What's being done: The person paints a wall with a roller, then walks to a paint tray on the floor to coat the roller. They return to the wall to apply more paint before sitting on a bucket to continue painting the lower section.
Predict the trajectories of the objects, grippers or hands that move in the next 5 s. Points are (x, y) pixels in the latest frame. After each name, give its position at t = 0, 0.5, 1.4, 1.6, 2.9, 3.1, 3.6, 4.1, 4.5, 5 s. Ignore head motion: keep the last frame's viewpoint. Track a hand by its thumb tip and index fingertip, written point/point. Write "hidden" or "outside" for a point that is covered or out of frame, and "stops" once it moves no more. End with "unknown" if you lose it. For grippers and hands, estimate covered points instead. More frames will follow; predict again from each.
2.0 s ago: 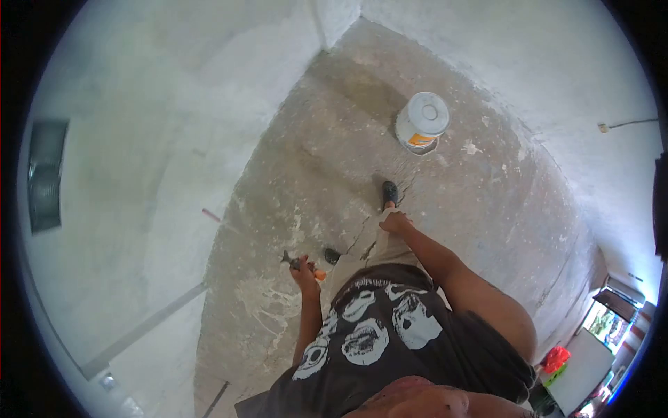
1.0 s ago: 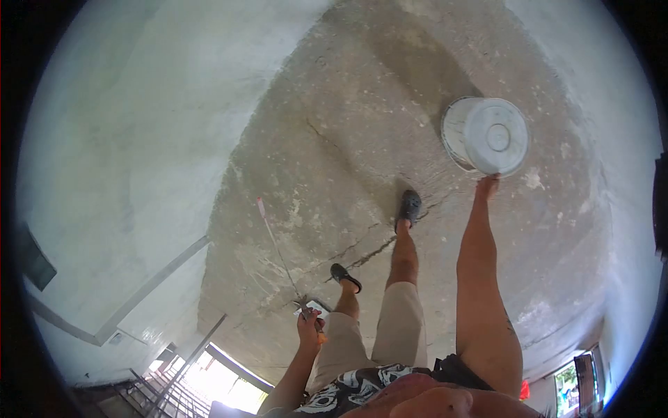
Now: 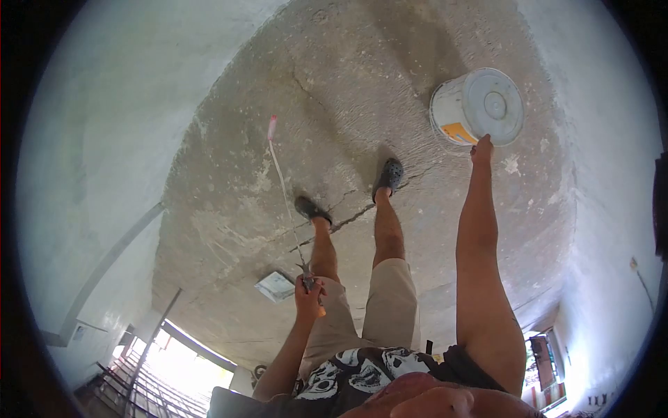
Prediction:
white plastic bucket with orange label: (477, 108) (401, 151) (286, 206) (306, 197) (282, 199) (273, 186) (274, 179) (285, 180) stops
long-handled pink paint roller: (292, 219) (230, 219) (220, 259) (238, 259) (192, 207) (194, 193) (202, 166) (193, 153) (208, 129) (179, 86)
left hand: (319, 282)/(312, 277) (261, 273)/(259, 269) (252, 287)/(250, 283) (269, 282)/(269, 280) (229, 241)/(227, 238) (235, 228)/(233, 224) (242, 204)/(239, 201) (232, 181)/(233, 178) (241, 176)/(249, 166) (274, 172)/(271, 163)
right hand: (488, 135)/(480, 141) (422, 174)/(424, 162) (309, 214)/(321, 212) (336, 202)/(346, 198) (266, 205)/(273, 182) (267, 203)/(273, 178) (268, 198)/(275, 178) (234, 182)/(242, 188) (242, 185)/(249, 173) (238, 151)/(247, 143)

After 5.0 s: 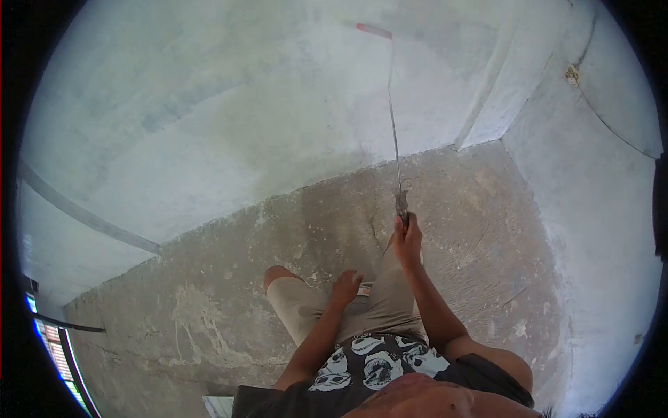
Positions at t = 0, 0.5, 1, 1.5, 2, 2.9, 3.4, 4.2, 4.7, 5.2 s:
long-handled pink paint roller: (396, 141) (356, 126) (349, 149) (350, 136) (345, 129) (346, 181) (339, 173) (329, 163) (326, 175) (305, 129)
left hand: (362, 277)/(354, 271) (364, 284)/(357, 282) stops
right hand: (398, 219)/(402, 219) (374, 191)/(383, 186) (363, 212)/(368, 206) (364, 199)/(370, 194) (358, 194)/(364, 191) (355, 230)/(362, 231) (349, 232)/(353, 236) (341, 219)/(348, 218) (338, 235)/(342, 241) (322, 194)/(326, 201)

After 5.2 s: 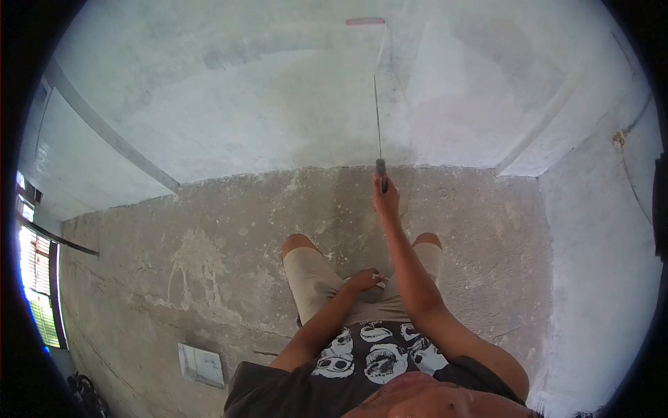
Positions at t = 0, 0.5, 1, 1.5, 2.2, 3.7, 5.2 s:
white plastic bucket with orange label: hidden hidden hidden hidden hidden (356, 277) (326, 246)
long-handled pink paint roller: (377, 110) (373, 152) (381, 148) (365, 113) (358, 159) (357, 143) (359, 148)
left hand: (383, 278)/(377, 273) (382, 281)/(380, 274) (384, 278)/(378, 273) (383, 280)/(377, 274) (383, 290)/(381, 280) (380, 301)/(378, 280) (342, 197)/(342, 204)
right hand: (376, 176)/(376, 185) (368, 211)/(368, 220) (378, 207)/(380, 216) (362, 184)/(365, 188) (357, 216)/(359, 224) (353, 203)/(355, 210) (357, 208)/(362, 209)

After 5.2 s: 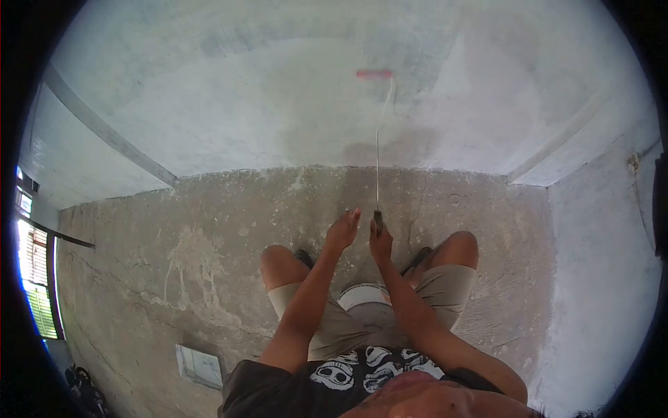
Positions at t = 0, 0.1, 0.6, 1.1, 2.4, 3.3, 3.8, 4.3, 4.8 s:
long-handled pink paint roller: (378, 155) (383, 173) (373, 116) (369, 137) (357, 175) (349, 149) (345, 160) (341, 162) (341, 145)
left hand: (359, 212)/(356, 217) (357, 214)/(355, 214) (364, 214)/(358, 221) (359, 212)/(358, 220) (327, 196)/(336, 194) (325, 194)/(334, 191) (322, 194)/(333, 191) (315, 191)/(328, 188) (312, 190)/(325, 187)
right hand: (373, 223)/(377, 223) (381, 232)/(384, 232) (377, 194)/(382, 197) (359, 212)/(363, 216) (352, 237)/(354, 243) (342, 220)/(347, 223) (339, 228)/(344, 230) (337, 230)/(341, 230) (333, 220)/(336, 224)

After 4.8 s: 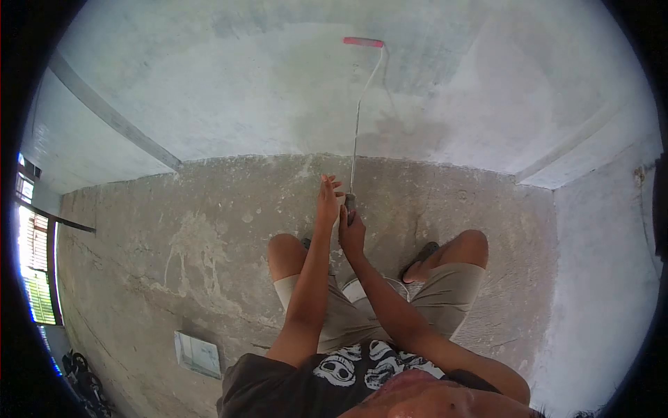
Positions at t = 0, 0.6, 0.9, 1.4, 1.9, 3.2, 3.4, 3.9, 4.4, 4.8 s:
long-handled pink paint roller: (356, 134) (359, 132) (368, 160) (344, 129) (342, 115) (343, 115) (353, 107) (350, 100) (355, 146) (332, 104)
left hand: (324, 178)/(336, 176) (329, 178)/(337, 177) (327, 180)/(334, 178) (319, 178)/(329, 175) (307, 176)/(319, 173) (308, 177)/(321, 173) (310, 176)/(323, 172) stops
right hand: (345, 210)/(347, 214) (350, 210)/(355, 213) (367, 229)/(372, 233) (341, 205)/(347, 208) (334, 195)/(338, 202) (341, 195)/(347, 201) (355, 187)/(363, 189) (375, 176)/(385, 181) (354, 217)/(360, 223) (337, 181)/(344, 184)

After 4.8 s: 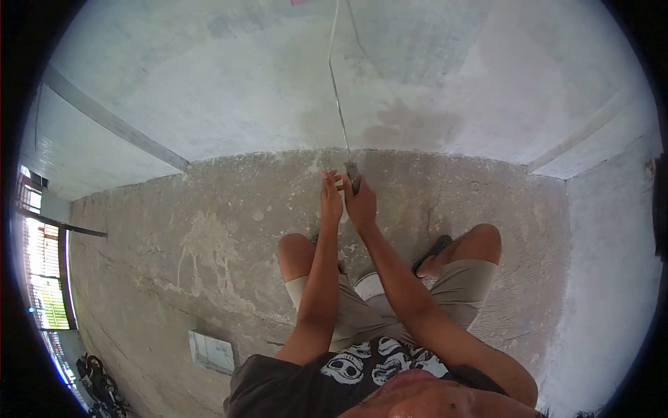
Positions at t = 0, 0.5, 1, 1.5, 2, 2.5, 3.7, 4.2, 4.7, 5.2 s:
long-handled pink paint roller: (337, 99) (329, 121) (336, 153) (335, 143) (324, 99) (330, 139) (298, 259) (213, 349) (243, 370) (246, 353)
left hand: (322, 175)/(335, 169) (300, 175)/(312, 168) (295, 176)/(307, 169) (294, 175)/(306, 165) (296, 175)/(308, 168) (297, 174)/(309, 168) (298, 262)/(300, 253) (235, 342)/(234, 349) (265, 369)/(264, 371) (271, 356)/(263, 358)
right hand: (346, 179)/(353, 182) (325, 204)/(330, 204) (330, 225)/(336, 227) (330, 216)/(336, 219) (341, 179)/(353, 185) (328, 213)/(334, 219) (311, 286)/(308, 262) (333, 274)/(336, 262) (344, 277)/(348, 267) (349, 277)/(352, 266)

